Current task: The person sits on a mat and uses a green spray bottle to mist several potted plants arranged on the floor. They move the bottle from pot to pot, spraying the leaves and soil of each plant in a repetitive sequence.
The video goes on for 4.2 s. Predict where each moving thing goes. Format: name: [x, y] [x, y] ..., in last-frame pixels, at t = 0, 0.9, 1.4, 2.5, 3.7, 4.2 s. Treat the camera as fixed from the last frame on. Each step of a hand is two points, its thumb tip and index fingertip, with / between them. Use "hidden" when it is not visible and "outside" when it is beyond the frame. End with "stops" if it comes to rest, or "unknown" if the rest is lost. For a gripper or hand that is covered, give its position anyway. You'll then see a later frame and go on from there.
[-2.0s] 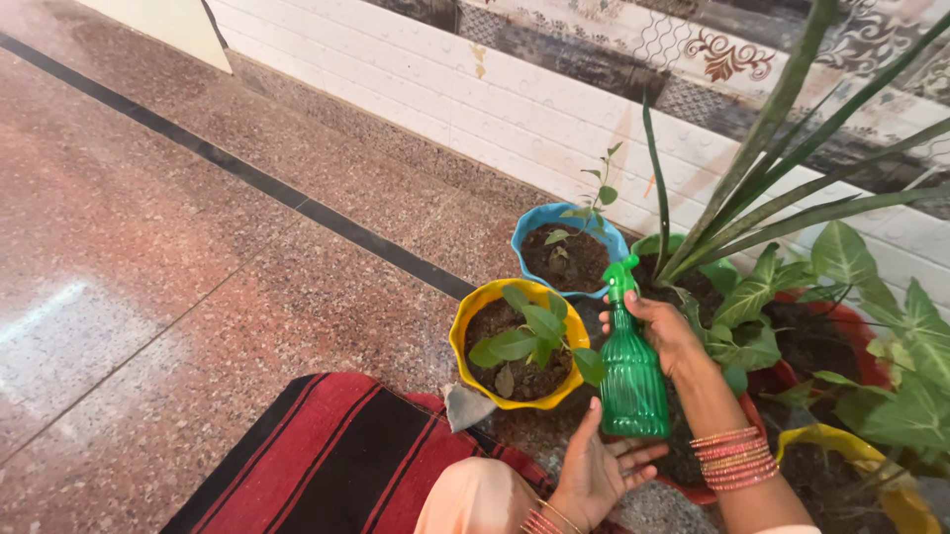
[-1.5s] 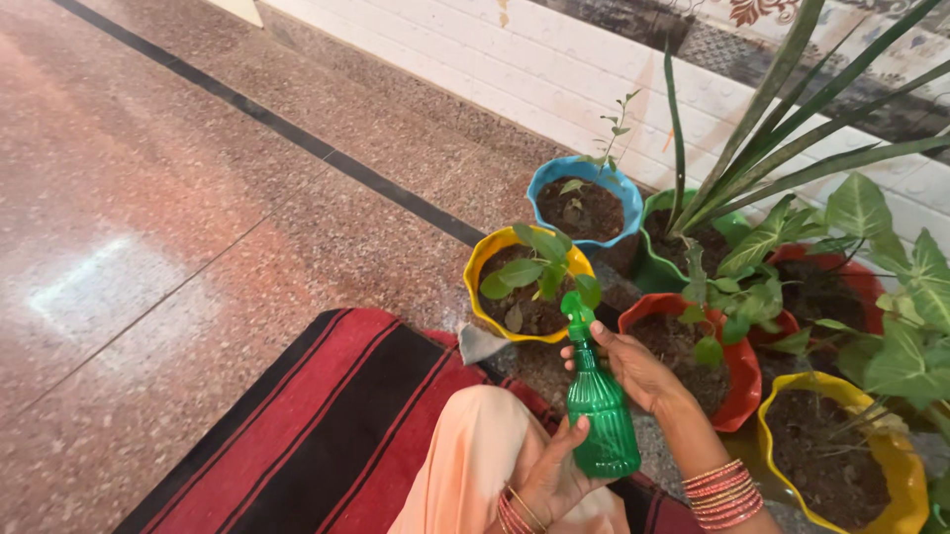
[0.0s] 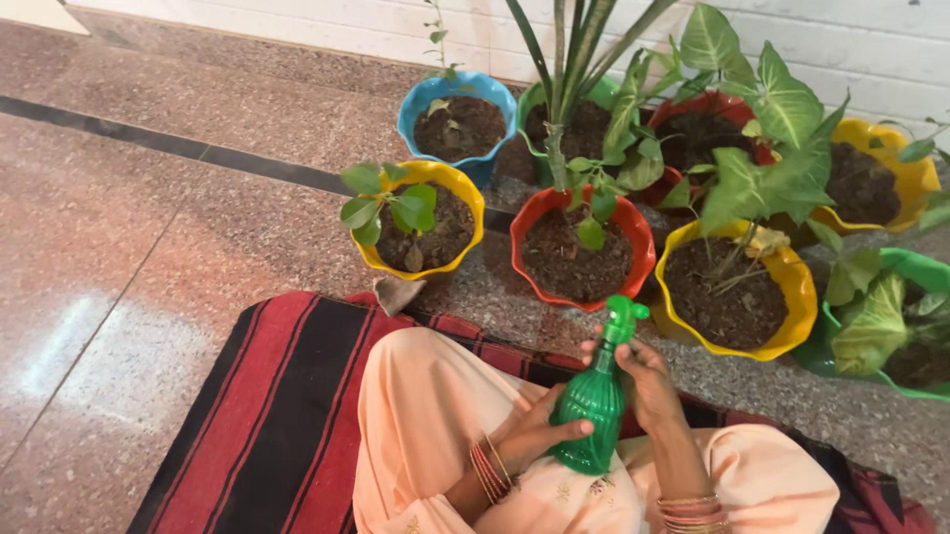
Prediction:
green spray bottle: [594, 399] [623, 396] [682, 390] [853, 407] [886, 279] [870, 275]
left hand: [590, 425]/[590, 393] [613, 421]/[606, 380] [617, 414]/[618, 375] [808, 423]/[787, 372] [900, 324]/[842, 280] [874, 308]/[822, 266]
right hand: [619, 344]/[598, 330] [672, 350]/[641, 330] [771, 367]/[731, 343] outside/[911, 391] outside/[913, 221] [942, 243]/[900, 231]

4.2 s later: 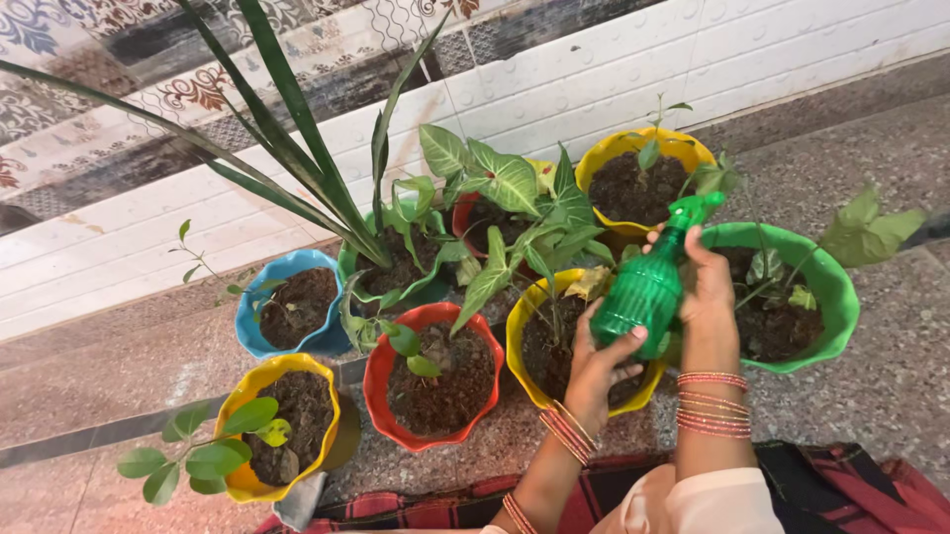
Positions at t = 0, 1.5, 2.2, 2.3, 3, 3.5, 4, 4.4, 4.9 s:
green spray bottle: [650, 286] [474, 332] [416, 342] [419, 342] [389, 347] [278, 392] [300, 381] [301, 389] [321, 480]
left hand: [639, 334]/[605, 302] [442, 393]/[455, 377] [396, 406]/[427, 388] [398, 406]/[428, 388] [372, 412]/[405, 388] [279, 456]/[301, 429] [289, 442]/[310, 422] [285, 446]/[310, 423] [333, 501]/[343, 474]
right hand: [694, 226]/[666, 228] [489, 254]/[479, 269] [396, 279]/[406, 297] [402, 282]/[407, 291] [365, 261]/[371, 274] [233, 329]/[247, 339] [272, 330]/[285, 341] [270, 339]/[282, 346] [269, 444]/[280, 444]

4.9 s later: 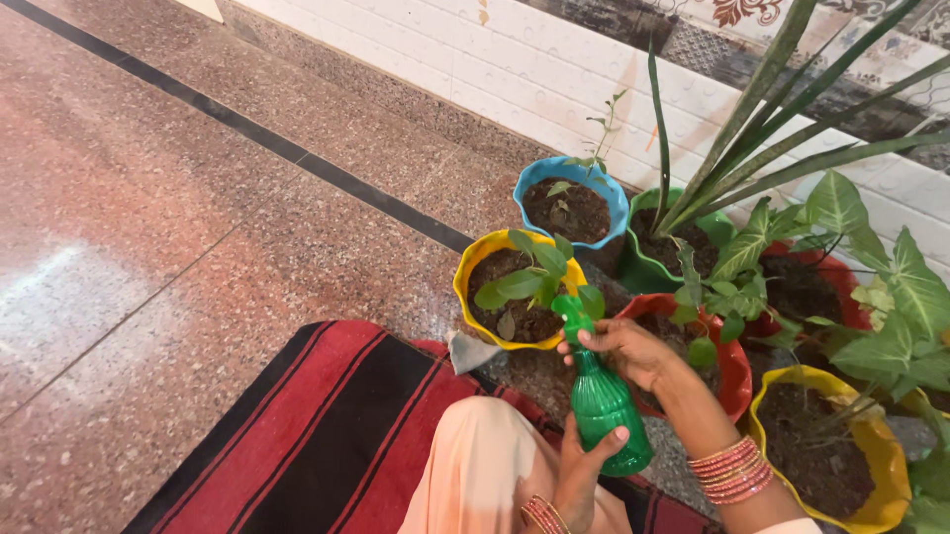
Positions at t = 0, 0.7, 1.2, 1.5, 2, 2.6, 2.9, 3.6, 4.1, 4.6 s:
green spray bottle: [600, 399] [586, 420] [647, 473] outside outside outside outside outside outside outside
left hand: [622, 430]/[604, 406] [597, 446]/[591, 432] [656, 518]/[645, 472] outside outside outside/[703, 533] outside/[711, 520] outside/[685, 515] outside outside
right hand: [579, 333]/[566, 336] [576, 344]/[561, 357] [668, 415]/[640, 395] [773, 502]/[730, 475] [760, 507]/[728, 480] [808, 527]/[772, 489] outside/[851, 530] outside/[818, 516] outside outside

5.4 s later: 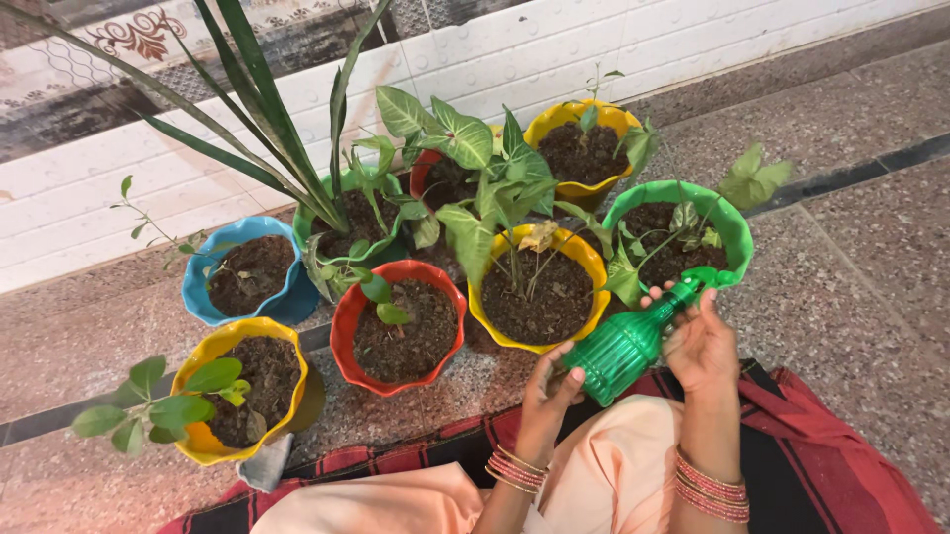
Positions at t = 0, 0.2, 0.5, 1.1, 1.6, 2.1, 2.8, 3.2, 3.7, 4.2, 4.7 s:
green spray bottle: [629, 340] [637, 340] [630, 266] [601, 233] [603, 233] [476, 281] [463, 266] [451, 268] [392, 286] [388, 284] [378, 284]
left hand: [580, 371]/[572, 346] [593, 374]/[584, 344] [578, 320]/[568, 288] [578, 265]/[559, 253] [575, 264]/[557, 249] [480, 336]/[477, 298] [426, 319]/[442, 305] [424, 321]/[439, 306] [387, 330]/[403, 324] [387, 336]/[399, 321] [378, 334]/[392, 323]
right hand: [713, 294]/[683, 287] [705, 289]/[679, 277] [711, 188]/[662, 193] [631, 172]/[616, 175] [643, 176]/[624, 174] [464, 210]/[445, 204] [460, 198]/[453, 208] [443, 201]/[439, 209] [356, 215]/[364, 236] [355, 224]/[358, 238] [346, 222]/[347, 234]

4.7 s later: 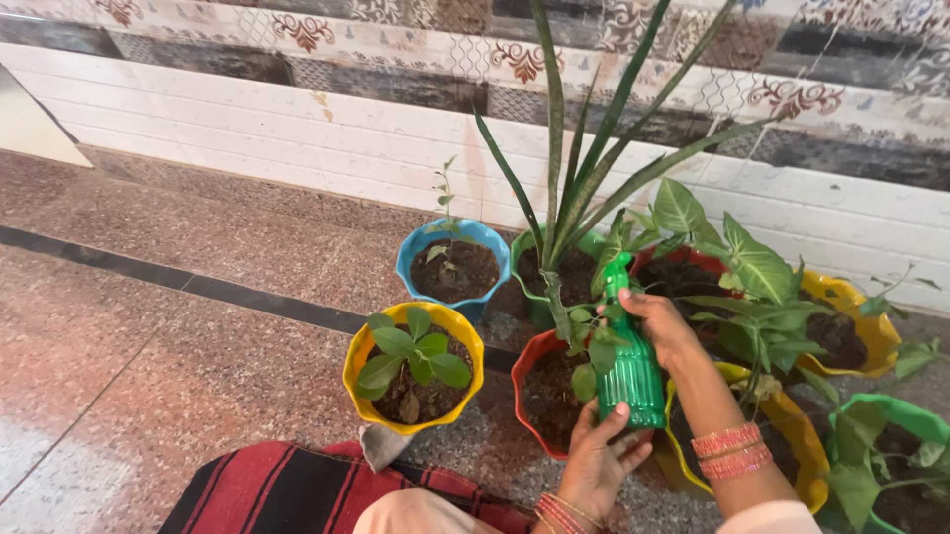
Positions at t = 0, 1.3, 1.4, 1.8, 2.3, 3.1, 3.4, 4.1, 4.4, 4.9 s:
green spray bottle: [625, 356] [500, 332] [500, 334] [500, 424] [509, 463] [580, 502] outside outside outside outside
left hand: [622, 405]/[613, 396] [493, 379]/[487, 368] [495, 382]/[486, 372] [516, 456]/[505, 440] [512, 500]/[515, 484] outside/[577, 517] outside outside outside outside/[648, 529]
right hand: [622, 287]/[608, 294] [494, 268]/[483, 272] [493, 267]/[480, 273] [479, 349]/[462, 361] [475, 393]/[468, 405] [569, 426]/[547, 418] [659, 471]/[632, 464] [666, 482]/[636, 466] [658, 487]/[639, 466] outside/[779, 511]

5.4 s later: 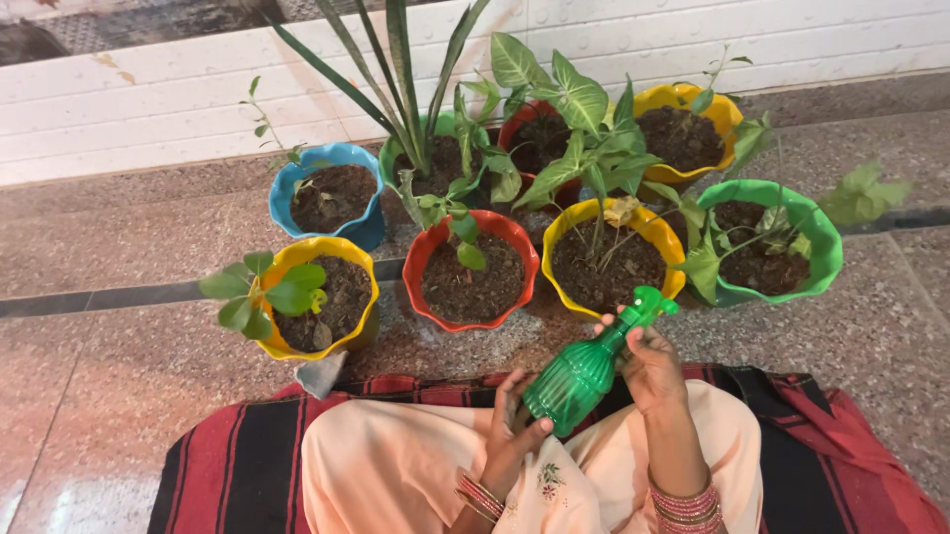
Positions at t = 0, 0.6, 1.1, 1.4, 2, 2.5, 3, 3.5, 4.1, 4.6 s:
green spray bottle: [583, 368] [653, 344] [705, 329] [710, 330] [721, 276] [689, 217] [688, 216] [696, 223] [541, 231] [555, 228]
left hand: [549, 422]/[522, 369] [610, 388]/[593, 345] [663, 350]/[644, 315] [670, 356]/[652, 317] [674, 299]/[653, 262] [703, 256]/[663, 205] [688, 245]/[652, 212] [696, 265]/[654, 217] [537, 280]/[522, 263] [517, 276]/[506, 258]
right hand: [634, 326]/[620, 308] [749, 308]/[700, 293] [792, 314]/[763, 297] [789, 311]/[767, 294] [834, 262]/[782, 241] [731, 174]/[700, 169] [751, 181]/[715, 177] [749, 181]/[722, 168] [539, 157]/[524, 176] [564, 169]/[550, 174]

